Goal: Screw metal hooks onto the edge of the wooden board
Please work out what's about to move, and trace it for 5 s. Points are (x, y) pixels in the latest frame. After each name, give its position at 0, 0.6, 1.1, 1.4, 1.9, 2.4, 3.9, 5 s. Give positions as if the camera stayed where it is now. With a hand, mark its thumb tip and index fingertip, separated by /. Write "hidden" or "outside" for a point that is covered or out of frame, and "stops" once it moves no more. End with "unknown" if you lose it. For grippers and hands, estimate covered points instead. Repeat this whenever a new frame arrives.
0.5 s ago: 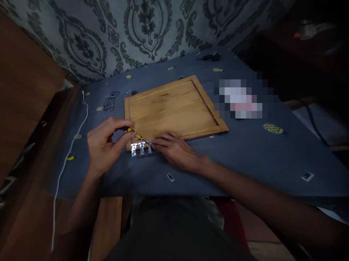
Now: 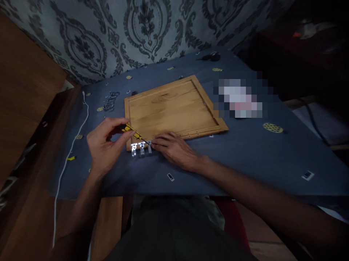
left hand: (134, 130)/(130, 122) (134, 132)/(134, 124) (129, 128)/(129, 121) (131, 129)/(131, 122) (135, 132)/(134, 125) (136, 131)/(137, 123) (134, 133)/(141, 122) (142, 131)/(142, 122)

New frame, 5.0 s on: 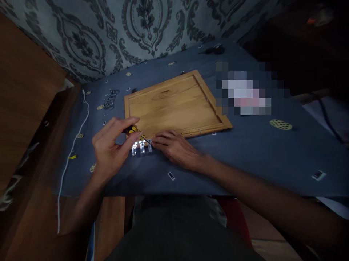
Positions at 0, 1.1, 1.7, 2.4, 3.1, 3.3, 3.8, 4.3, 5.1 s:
left hand: (141, 130)/(140, 121) (136, 129)/(134, 122) (139, 133)/(140, 126) (137, 134)/(139, 127) (137, 135)/(140, 129) (137, 135)/(139, 129) (137, 135)/(140, 131) (137, 134)/(136, 126) (141, 134)/(137, 125)

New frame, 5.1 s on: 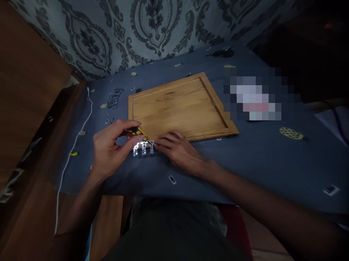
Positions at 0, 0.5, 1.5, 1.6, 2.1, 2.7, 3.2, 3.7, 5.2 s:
left hand: (144, 136)/(141, 127) (141, 135)/(144, 124) (134, 130)/(135, 121) (136, 130)/(136, 120) (140, 131)/(139, 122) (142, 134)/(141, 124) (145, 132)/(146, 124) (145, 129)/(149, 122) (140, 129)/(140, 123)

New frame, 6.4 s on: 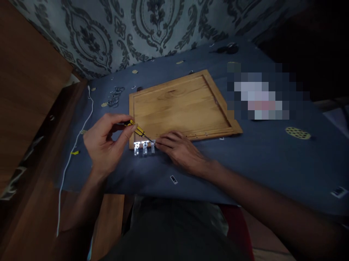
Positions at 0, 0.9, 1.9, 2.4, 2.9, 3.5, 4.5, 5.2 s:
left hand: (134, 125)/(133, 119) (141, 128)/(136, 123) (137, 128)/(135, 128) (141, 125)/(140, 128) (142, 127)/(143, 128) (141, 126)/(143, 129) (133, 129)/(133, 128) (140, 129)/(141, 127)

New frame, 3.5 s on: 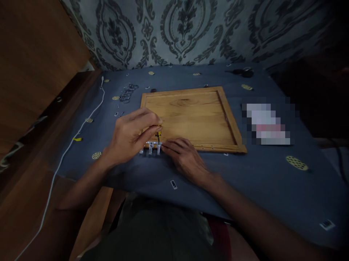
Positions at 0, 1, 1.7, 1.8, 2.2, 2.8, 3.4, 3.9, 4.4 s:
yellow and black screwdriver: (159, 133) (152, 132) (156, 133) (157, 134) (159, 131) (159, 132) (147, 124) (143, 130) (144, 131)
left hand: (160, 126)/(161, 130) (152, 127)/(152, 127) (159, 129)/(160, 127) (159, 127)/(160, 127) (162, 126)/(165, 126) (166, 127)/(166, 128) (146, 117)/(145, 114) (143, 124)/(145, 123) (145, 125)/(147, 125)

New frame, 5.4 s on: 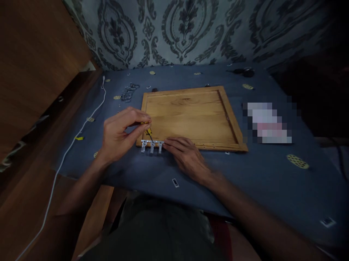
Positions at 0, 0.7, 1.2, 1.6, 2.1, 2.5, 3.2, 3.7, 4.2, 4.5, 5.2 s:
yellow and black screwdriver: (148, 130) (143, 135) (140, 133) (125, 132) (120, 132) (120, 132) (121, 134) (151, 131) (156, 132) (158, 133) (162, 134)
left hand: (151, 125)/(152, 125) (145, 130)/(147, 128) (140, 130)/(141, 126) (124, 129)/(121, 124) (118, 129)/(114, 123) (119, 129)/(115, 125) (119, 131)/(114, 126) (148, 128)/(152, 125) (153, 129)/(158, 127) (155, 130)/(161, 128) (160, 130)/(166, 130)
right hand: (172, 151)/(159, 147) (173, 150)/(161, 147) (174, 152)/(160, 146) (158, 154)/(164, 154) (158, 152)/(162, 157) (159, 151)/(162, 158) (159, 152)/(162, 157) (169, 150)/(163, 147) (169, 150)/(164, 150) stops

